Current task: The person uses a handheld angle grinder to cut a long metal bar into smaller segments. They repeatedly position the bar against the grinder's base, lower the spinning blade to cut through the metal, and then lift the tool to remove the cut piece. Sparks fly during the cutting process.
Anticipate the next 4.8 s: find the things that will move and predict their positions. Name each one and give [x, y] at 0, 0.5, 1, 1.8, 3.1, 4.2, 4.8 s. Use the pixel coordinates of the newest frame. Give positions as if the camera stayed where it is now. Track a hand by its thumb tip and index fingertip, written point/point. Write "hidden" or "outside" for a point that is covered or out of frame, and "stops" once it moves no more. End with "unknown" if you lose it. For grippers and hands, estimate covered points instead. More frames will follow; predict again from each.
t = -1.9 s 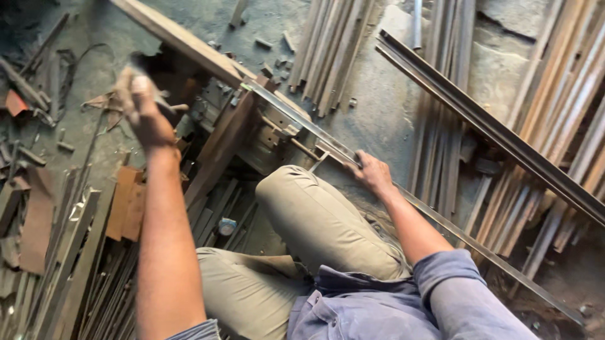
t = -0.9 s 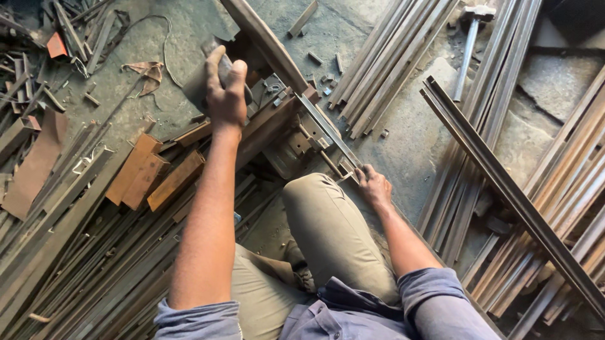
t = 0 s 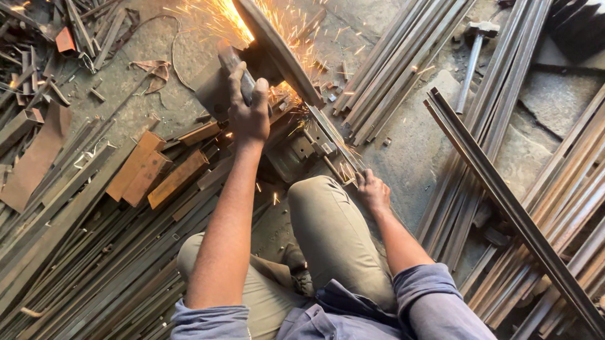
abrasive chop saw head: [262, 61] [257, 62] [258, 61] [263, 62] [263, 43] [265, 48] [265, 49]
long steel channel bar: [376, 196] [374, 199] [373, 198] [377, 197] [393, 190] stops
left hand: [261, 83]/[241, 63] [263, 90]/[243, 72] [266, 92]/[245, 73] [274, 89]/[254, 69] [245, 34]/[231, 25] [249, 39]/[234, 29] [250, 40]/[235, 31]
right hand: [357, 175]/[364, 175] [358, 183]/[361, 175] [357, 182]/[362, 174] [361, 175]/[365, 172] [385, 186]/[390, 183] [388, 175]/[392, 195] [388, 175]/[392, 197]

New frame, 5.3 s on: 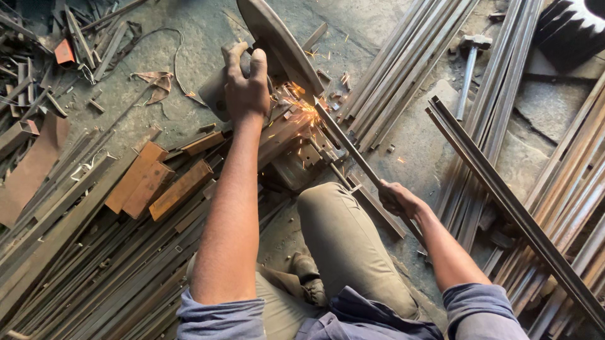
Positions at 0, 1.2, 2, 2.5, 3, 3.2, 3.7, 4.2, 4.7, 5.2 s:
abrasive chop saw head: [271, 59] [275, 60] [277, 73] [275, 70] [273, 71] [270, 71] [274, 49] [278, 51] [272, 47] [268, 55]
long steel channel bar: [389, 194] [423, 244] [578, 199] outside [465, 141] [423, 191] [413, 214] [401, 202] [394, 201] [390, 202]
left hand: [259, 51]/[242, 42] [259, 58]/[242, 47] [267, 71]/[244, 59] [263, 71]/[241, 59] [261, 71]/[241, 60] [257, 67]/[240, 58] [261, 48]/[243, 41] [266, 47]/[245, 39] [267, 47]/[242, 38] [275, 57]/[248, 45]
right hand: [382, 180]/[387, 199] [465, 267]/[432, 260] outside outside [469, 185]/[463, 182] [424, 210]/[427, 201] [410, 224]/[416, 217] [385, 191]/[391, 187] [379, 190]/[379, 191] [374, 199]/[380, 193]

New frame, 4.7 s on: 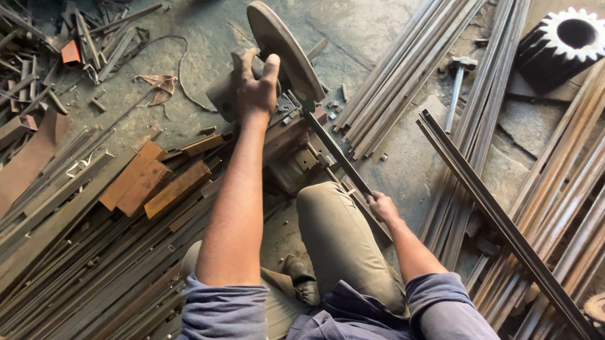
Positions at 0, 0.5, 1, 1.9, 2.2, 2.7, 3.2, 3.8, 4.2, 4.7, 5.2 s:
abrasive chop saw head: [277, 59] [273, 65] [277, 66] [276, 66] [277, 67] [275, 69] [276, 72] [278, 75] [279, 76] [275, 59] [277, 48]
long steel channel bar: [380, 206] [377, 207] [375, 206] [372, 208] [370, 208] [370, 209] [371, 211] [369, 212] [369, 214] [372, 205] [378, 202]
left hand: [274, 57]/[251, 49] [279, 67]/[256, 55] [283, 74]/[260, 61] [281, 76]/[260, 64] [281, 78]/[259, 65] [281, 82]/[260, 69] [282, 86]/[262, 71] [284, 89]/[264, 76] [287, 91]/[267, 77] [264, 53]/[249, 44] [256, 35]/[249, 32]
right hand: [366, 195]/[367, 196] [362, 203]/[367, 199] [362, 203]/[366, 198] [357, 203]/[364, 199] [357, 202]/[361, 199] [354, 204]/[361, 200] [363, 205]/[360, 199] [357, 208]/[358, 199] [359, 207]/[362, 203] [357, 202]/[363, 199] [368, 197]/[374, 196]

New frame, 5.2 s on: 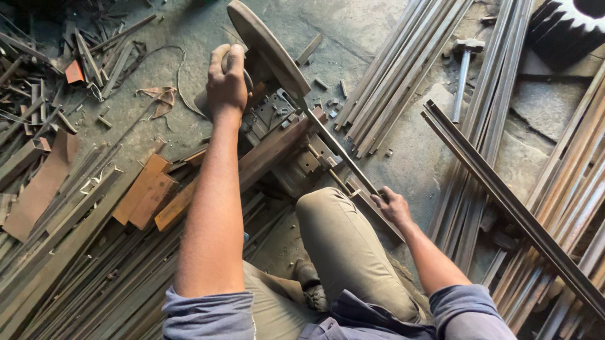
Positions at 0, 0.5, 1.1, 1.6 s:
abrasive chop saw head: [258, 59] [257, 57] [265, 69] [269, 68]
left hand: [234, 48]/[229, 45] [237, 51]/[228, 47] [255, 72]/[238, 62] [260, 71]/[244, 61]

